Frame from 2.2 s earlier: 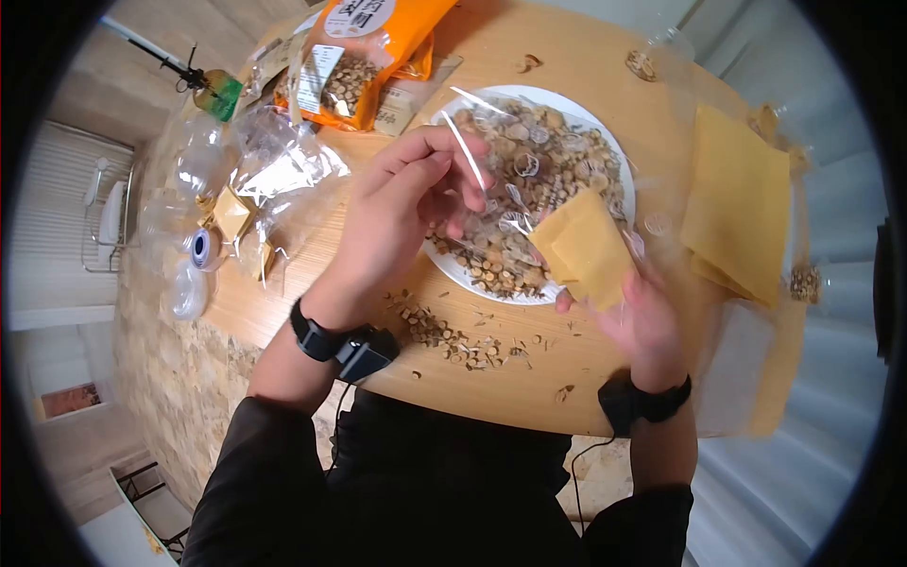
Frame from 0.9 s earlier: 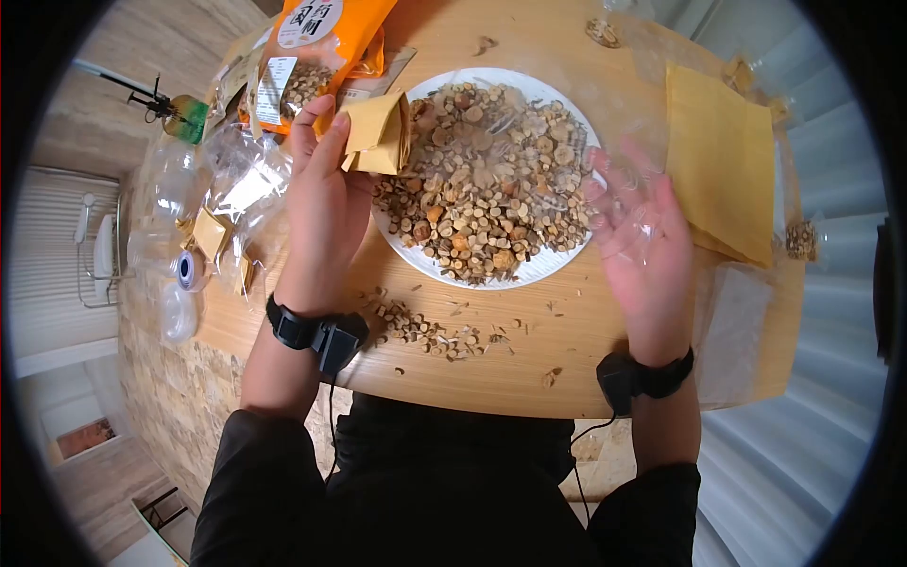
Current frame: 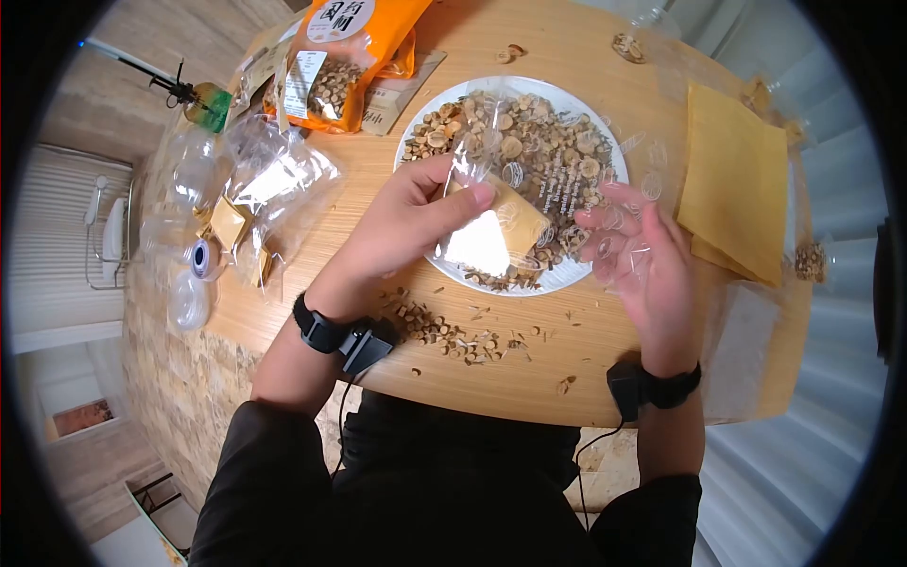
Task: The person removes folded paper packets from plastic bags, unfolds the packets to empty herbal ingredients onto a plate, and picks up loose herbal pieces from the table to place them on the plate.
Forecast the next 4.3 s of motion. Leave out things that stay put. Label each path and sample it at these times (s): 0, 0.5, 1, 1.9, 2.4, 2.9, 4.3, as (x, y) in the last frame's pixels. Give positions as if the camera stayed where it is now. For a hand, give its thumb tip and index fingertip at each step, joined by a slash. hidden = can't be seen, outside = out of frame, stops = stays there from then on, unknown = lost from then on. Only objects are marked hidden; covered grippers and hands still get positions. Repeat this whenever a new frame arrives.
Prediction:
folded yellow paper packet: (510, 218) (500, 206) (462, 188) (494, 214) (482, 221) (486, 220) (526, 231)
clear printed plastic bag: (546, 191) (538, 251) (562, 229) (560, 274) (663, 351) (750, 351) (733, 346)
left hand: (487, 186)/(492, 200) (449, 158)/(464, 195) (421, 145)/(436, 161) (446, 157)/(450, 200) (442, 154)/(452, 198) (448, 155)/(453, 199) (498, 220)/(517, 164)
right hand: (656, 201)/(606, 185) (626, 219)/(601, 201) (627, 284)/(645, 175) (657, 319)/(682, 240) (708, 386)/(702, 372) (750, 416)/(755, 401) (568, 215)/(546, 205)

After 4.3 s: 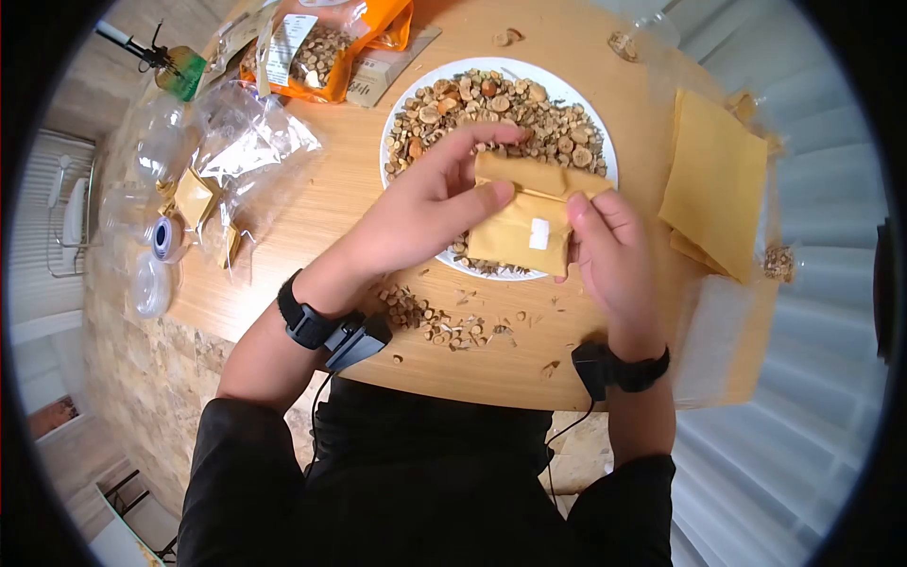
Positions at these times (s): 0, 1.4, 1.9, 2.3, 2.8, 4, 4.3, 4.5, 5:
folded yellow paper packet: (527, 215) (578, 174) (582, 189) (591, 177) (575, 172) (535, 101) (554, 124) (560, 126) (557, 136)
left hand: (502, 203)/(523, 147) (506, 203)/(524, 139) (502, 207)/(523, 184) (510, 234)/(548, 164) (498, 171)/(522, 140) (454, 120)/(497, 123) (481, 148)/(526, 146) (484, 152)/(532, 152) (490, 160)/(551, 171)
right hand: (570, 202)/(547, 190) (627, 190)/(590, 178) (646, 185)/(609, 161) (667, 185)/(633, 161) (622, 189)/(585, 167) (596, 203)/(592, 151) (550, 240)/(581, 149) (552, 236)/(589, 150) (591, 206)/(595, 158)

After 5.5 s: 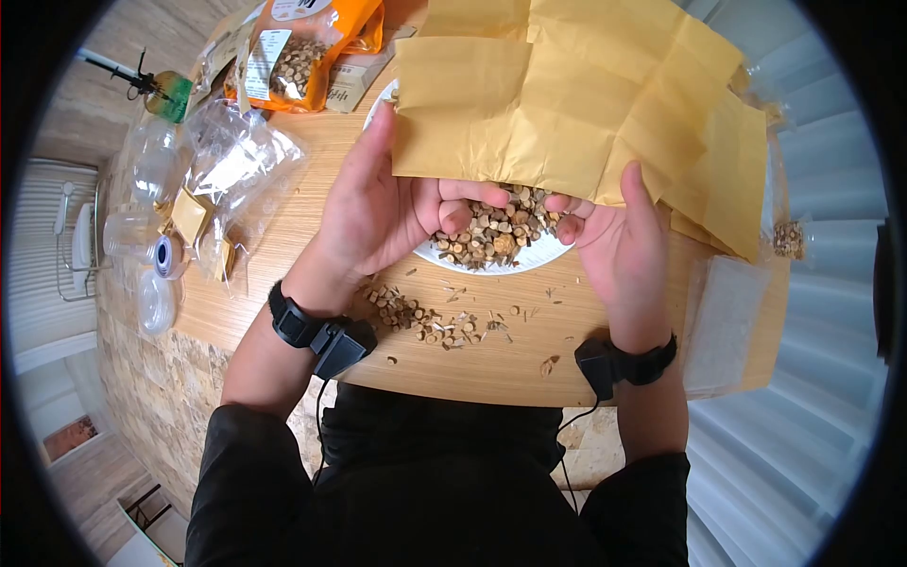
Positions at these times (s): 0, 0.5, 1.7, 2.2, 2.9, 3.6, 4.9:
folded yellow paper packet: (560, 102) (579, 108) (525, 127) (510, 114) (543, 110) (537, 110) (511, 112)
left hand: (370, 102)/(482, 111) (436, 152)/(493, 145) (484, 189)/(496, 148) (470, 172)/(482, 139) (415, 120)/(458, 116) (418, 122)/(452, 128) (370, 116)/(435, 98)
right hand: (643, 160)/(586, 143) (674, 166)/(593, 141) (666, 192)/(594, 133) (618, 178)/(588, 135) (652, 166)/(617, 126) (653, 168)/(624, 125) (669, 199)/(630, 142)

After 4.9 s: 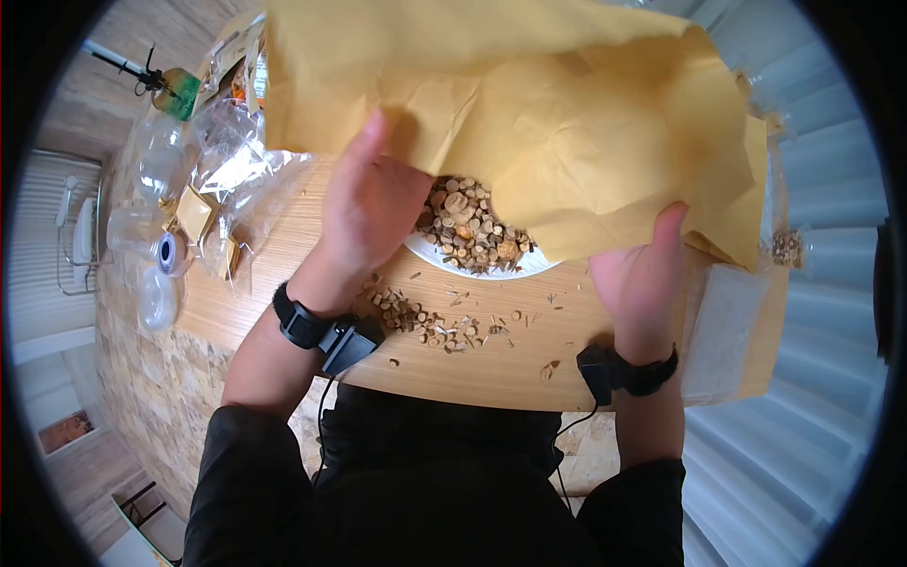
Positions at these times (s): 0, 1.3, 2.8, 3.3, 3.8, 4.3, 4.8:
folded yellow paper packet: (517, 120) (657, 86) (722, 161) stops
folded yellow paper packet: (194, 211) (194, 211) (194, 211) (194, 211) (177, 217) (335, 290) (528, 273)
clear printed plastic bag: (244, 173) (244, 173) (244, 173) (244, 173) (180, 188) (392, 182) (506, 160)
left hand: (381, 121)/(445, 106) (284, 118)/(289, 170) (185, 247)/(171, 217) (190, 256)/(175, 235) (137, 258)/(144, 260) (248, 340)/(256, 313) (344, 174)/(327, 87)
right hand: (670, 208)/(633, 152) (736, 192)/(711, 151) (699, 369)/(684, 352) (690, 356)/(667, 336) (552, 364)/(537, 303) (298, 338)/(326, 237) (537, 232)/(498, 209)

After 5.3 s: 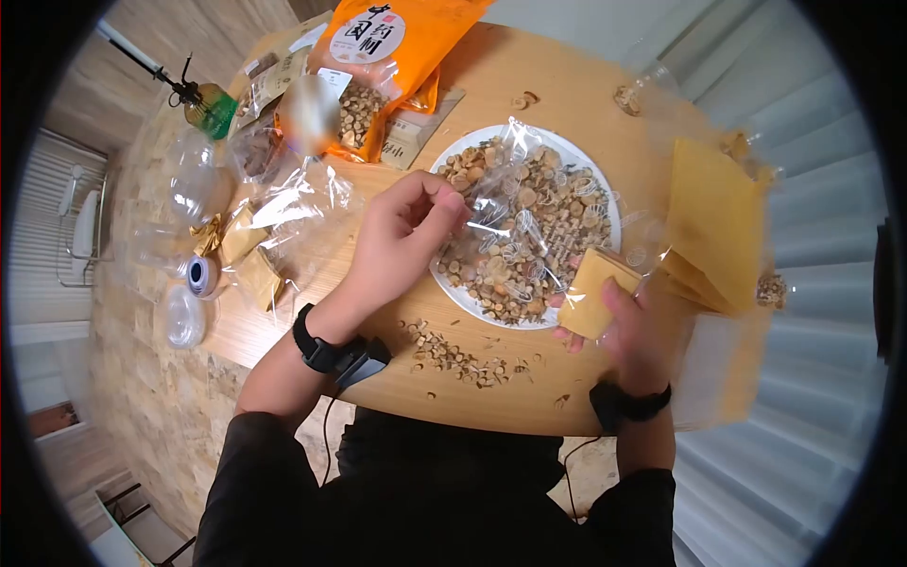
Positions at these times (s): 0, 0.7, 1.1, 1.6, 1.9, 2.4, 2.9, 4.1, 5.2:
folded yellow paper packet: (598, 293) (606, 289) (597, 285) (567, 297) (528, 320) (439, 208) (450, 190) (452, 219) (465, 211)
clear printed plastic bag: (546, 227) (537, 233) (545, 226) (510, 272) (486, 293) (545, 237) (578, 225) (521, 290) (706, 372)
left hand: (457, 200)/(458, 204) (431, 198)/(444, 189) (404, 192)/(440, 192) (494, 294)/(517, 268) (511, 333)/(521, 300) (428, 199)/(449, 176) (413, 184)/(436, 184) (430, 186)/(449, 195) (453, 222)/(463, 204)
right hand: (607, 277)/(581, 257) (626, 273)/(591, 259) (614, 281)/(588, 266) (600, 308)/(571, 288) (569, 331)/(535, 311) (631, 269)/(596, 245) (667, 268)/(646, 237) (627, 318)/(608, 294) (703, 427)/(715, 412)

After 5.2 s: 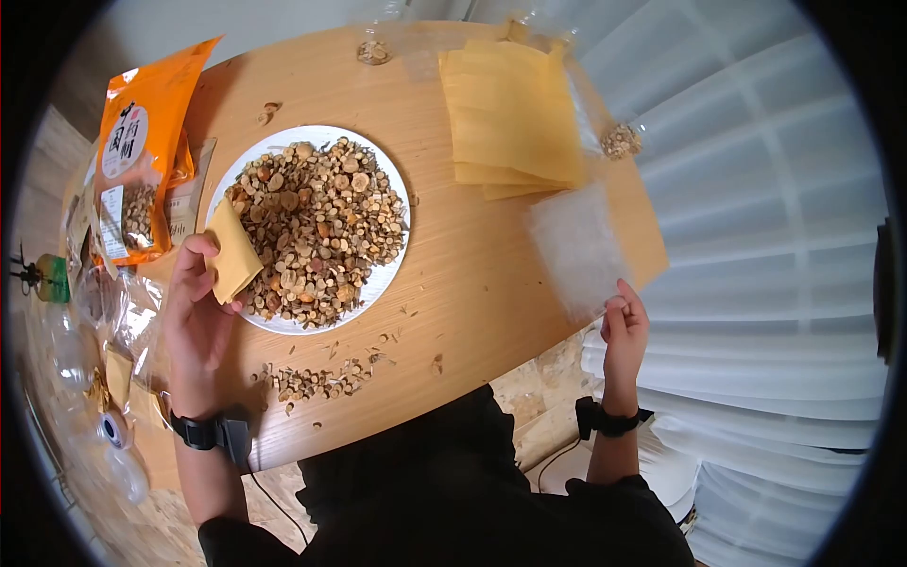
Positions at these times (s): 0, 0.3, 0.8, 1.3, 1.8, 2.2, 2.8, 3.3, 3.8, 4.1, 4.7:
folded yellow paper packet: (232, 251) (230, 253) (233, 253) (250, 257) (277, 259) (298, 258) (303, 250) (310, 242) (312, 232) stops
clear printed plastic bag: (581, 252) (581, 251) (563, 258) stops
left hand: (207, 274)/(210, 251) (205, 273)/(209, 253) (219, 295)/(218, 251) (243, 297)/(241, 232) (265, 293)/(249, 228) (267, 289)/(263, 237) (240, 287)/(254, 261) (233, 287)/(255, 247) (269, 305)/(260, 230) (274, 308)/(261, 230) (259, 299)/(264, 235)
right hand: (612, 305)/(618, 283) (605, 302)/(610, 282) (603, 301)/(599, 283) (318, 291)/(300, 215) (310, 283)/(294, 219) (329, 245)/(304, 234) (359, 209)/(315, 236) (377, 196)/(326, 213) (387, 187)/(337, 203) (382, 190)/(339, 195) (394, 184)/(336, 203)

